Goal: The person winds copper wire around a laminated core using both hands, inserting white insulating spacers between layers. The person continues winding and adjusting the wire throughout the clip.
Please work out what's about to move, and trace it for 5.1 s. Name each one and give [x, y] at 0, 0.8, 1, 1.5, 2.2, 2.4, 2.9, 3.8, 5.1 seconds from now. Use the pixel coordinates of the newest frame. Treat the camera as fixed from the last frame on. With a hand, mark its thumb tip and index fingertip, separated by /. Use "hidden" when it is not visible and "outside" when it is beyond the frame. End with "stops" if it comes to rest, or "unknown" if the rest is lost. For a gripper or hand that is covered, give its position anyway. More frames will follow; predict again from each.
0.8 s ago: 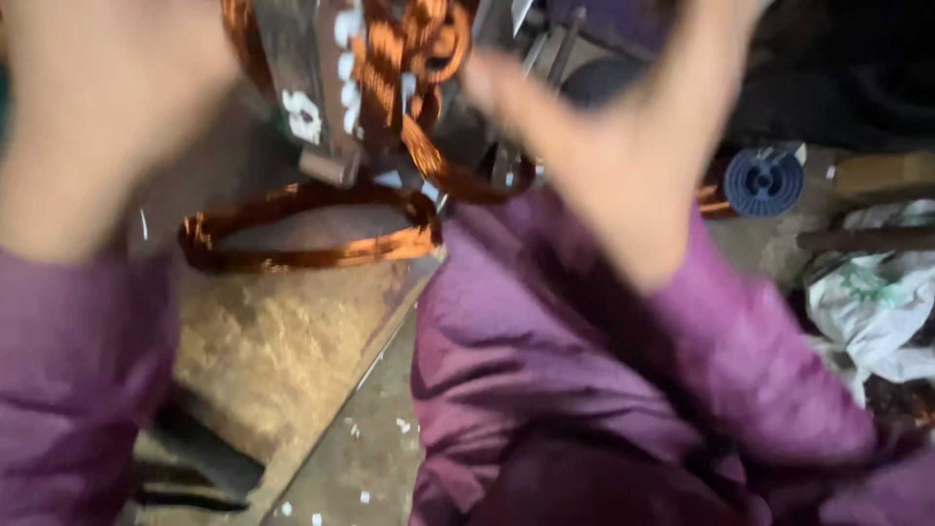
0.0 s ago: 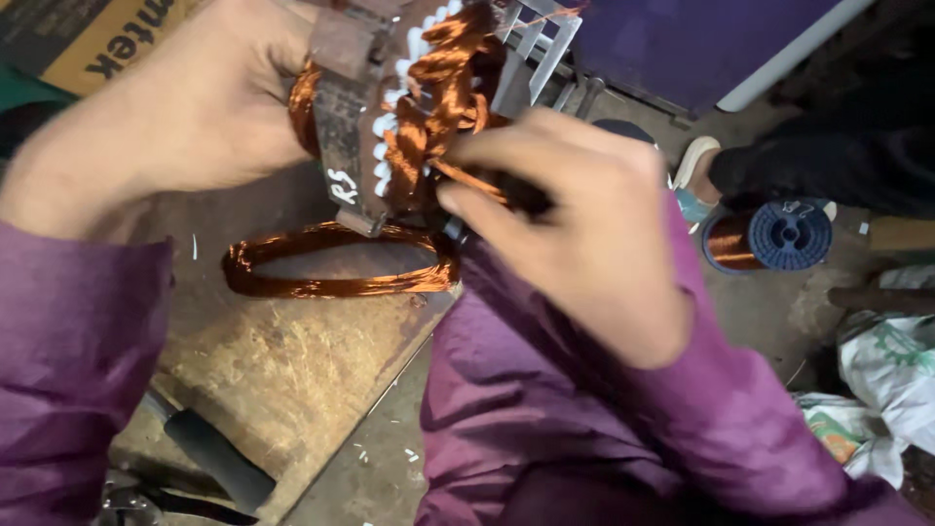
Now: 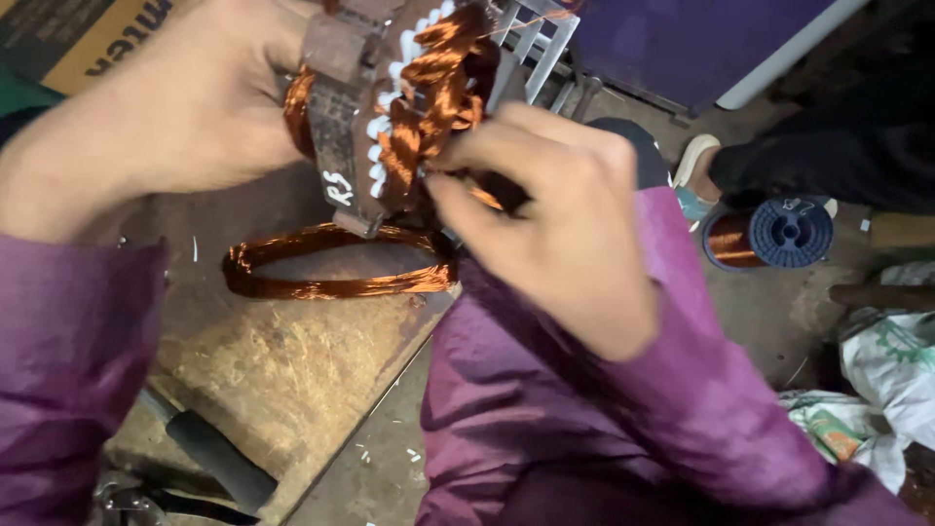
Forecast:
laminated stator core with copper windings: [387, 110] [417, 93] [411, 93] [406, 115] [406, 115] [407, 115] [379, 113] [425, 118] [388, 144]
partly inserted copper wire loop: [482, 193] [491, 193] [492, 195] [504, 189] [529, 176] [529, 179] [462, 180] [527, 164] [479, 140]
left hand: [382, 152]/[411, 122] [356, 155]/[393, 106] [354, 162]/[397, 105] [393, 239]/[357, 169] [289, 199]/[300, 110] [349, 111]/[344, 70] [363, 111]/[346, 86] [454, 166]/[360, 133] [372, 99]/[391, 76]
right hand: [455, 193]/[471, 163] [463, 182]/[473, 170] [466, 180]/[476, 171] [540, 230]/[528, 206] [612, 219]/[558, 185] [571, 179]/[568, 144] [480, 135]/[516, 137] [615, 196]/[575, 192] [477, 121]/[544, 67]

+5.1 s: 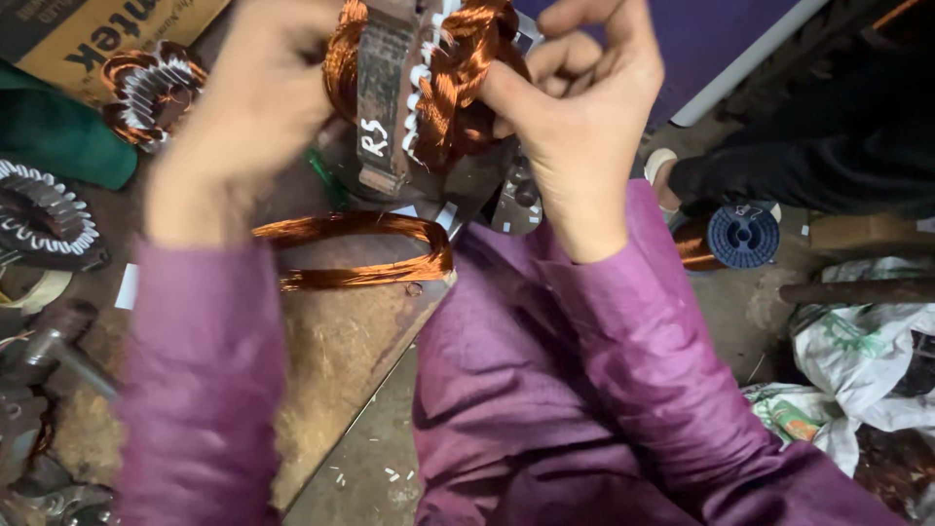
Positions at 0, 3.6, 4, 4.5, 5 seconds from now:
laminated stator core with copper windings: [416, 80] [351, 78] hidden hidden hidden
right hand: [489, 76]/[550, 27] [445, 28]/[472, 56] [377, 304]/[404, 302] [317, 375]/[332, 366] [319, 368]/[342, 359]

